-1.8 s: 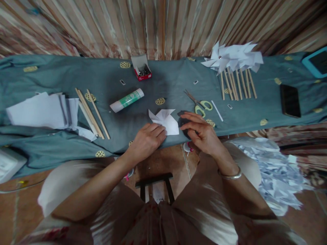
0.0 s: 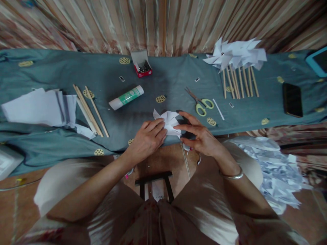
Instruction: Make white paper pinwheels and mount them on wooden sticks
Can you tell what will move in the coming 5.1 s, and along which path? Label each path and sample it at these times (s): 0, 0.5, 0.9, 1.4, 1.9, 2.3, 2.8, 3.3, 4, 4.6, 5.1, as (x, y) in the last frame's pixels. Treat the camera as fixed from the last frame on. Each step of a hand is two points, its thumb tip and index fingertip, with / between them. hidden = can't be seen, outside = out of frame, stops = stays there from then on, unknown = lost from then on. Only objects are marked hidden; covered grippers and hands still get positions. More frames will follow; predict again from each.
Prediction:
white paper pinwheel: (169, 124) (169, 122) (168, 121) (167, 121) (167, 121) (167, 121) (167, 121) (166, 121) (166, 121) (164, 122) (162, 122)
left hand: (165, 136)/(167, 132) (164, 137)/(166, 133) (165, 137)/(167, 133) (165, 137)/(167, 131) (165, 138)/(168, 132) (164, 138)/(168, 133) (164, 138)/(168, 133) (165, 138)/(168, 133) (165, 138)/(168, 132) (157, 131)/(161, 122) (149, 120)/(152, 120)
right hand: (181, 138)/(173, 130) (175, 131)/(173, 132) (172, 126)/(171, 127) (171, 126)/(170, 128) (169, 126)/(169, 124) (169, 126)/(167, 125) (169, 126)/(167, 125) (169, 127)/(166, 125) (169, 128)/(163, 125) (166, 135)/(163, 128) (167, 133)/(163, 129)

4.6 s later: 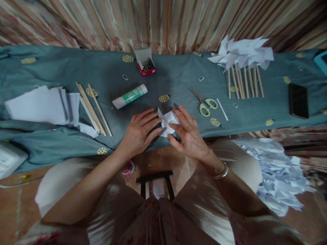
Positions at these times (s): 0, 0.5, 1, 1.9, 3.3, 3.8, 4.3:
white paper pinwheel: (168, 122) (165, 121) (168, 118) (164, 113) (167, 111) stops
left hand: (160, 131)/(164, 121) (152, 120)/(155, 119) (158, 121)/(156, 117) (167, 119)/(162, 108) (169, 115)/(163, 101) (169, 114)/(167, 114) (166, 117)/(165, 116)
right hand: (169, 135)/(166, 128) (171, 133)/(166, 128) (172, 127)/(166, 126) (168, 131)/(162, 117) (168, 114)/(176, 92) (168, 113)/(175, 93) (168, 115)/(173, 94)

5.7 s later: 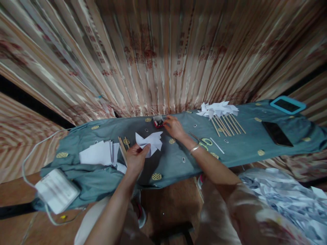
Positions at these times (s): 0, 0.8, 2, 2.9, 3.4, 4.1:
white paper pinwheel: (150, 142) (135, 141) (135, 142) (149, 140) (161, 141) (164, 142)
left hand: (153, 144)/(149, 144) (139, 142)/(136, 142) (138, 142)/(136, 143) (151, 142)/(148, 141) (163, 142)/(160, 142) (166, 144)/(164, 143)
right hand: (165, 125)/(162, 125) (160, 123)/(157, 122) (158, 123)/(157, 124) (177, 145)/(177, 145) (178, 144)/(179, 147) (182, 150)/(180, 152)

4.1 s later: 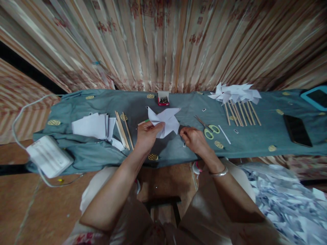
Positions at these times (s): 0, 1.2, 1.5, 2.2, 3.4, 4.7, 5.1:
white paper pinwheel: (165, 122) (178, 132) stops
left hand: (167, 124)/(164, 123) (183, 134)/(178, 134) stops

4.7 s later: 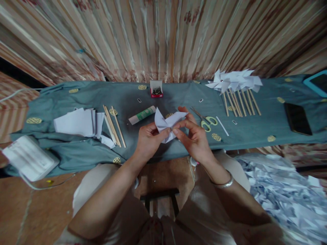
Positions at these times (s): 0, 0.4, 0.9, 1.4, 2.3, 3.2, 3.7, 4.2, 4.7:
white paper pinwheel: (170, 126) (170, 126) (169, 126) (170, 126) (172, 128) (173, 128) (173, 128) (174, 128) (175, 129)
right hand: (173, 130)/(174, 132) (173, 129)/(174, 132) (172, 129)/(173, 131) (172, 129)/(178, 116) (173, 131)/(176, 130) (172, 131)/(176, 128) stops

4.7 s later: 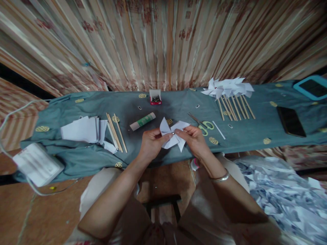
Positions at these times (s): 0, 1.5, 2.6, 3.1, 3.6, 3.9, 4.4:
white paper pinwheel: (173, 134) (172, 135) (168, 137) (171, 135) (176, 136) (178, 143) (178, 157)
small metal thumbtack: (173, 133) (172, 136) (169, 138) (171, 135) (176, 136) (178, 144) (180, 156)
wooden stick: (120, 133) (120, 133) (120, 133) (120, 134) (119, 133) (129, 133) (169, 162)
left hand: (175, 135)/(172, 132) (176, 139)/(171, 134) (173, 139)/(169, 137) (120, 127)/(119, 121) (118, 127)/(115, 120) (130, 129)/(129, 126) (176, 159)/(170, 160)
right hand: (174, 131)/(175, 133) (173, 137)/(173, 136) (169, 139)/(168, 134) (173, 137)/(171, 133) (177, 139)/(175, 134) (179, 146)/(176, 141) (183, 158)/(180, 157)

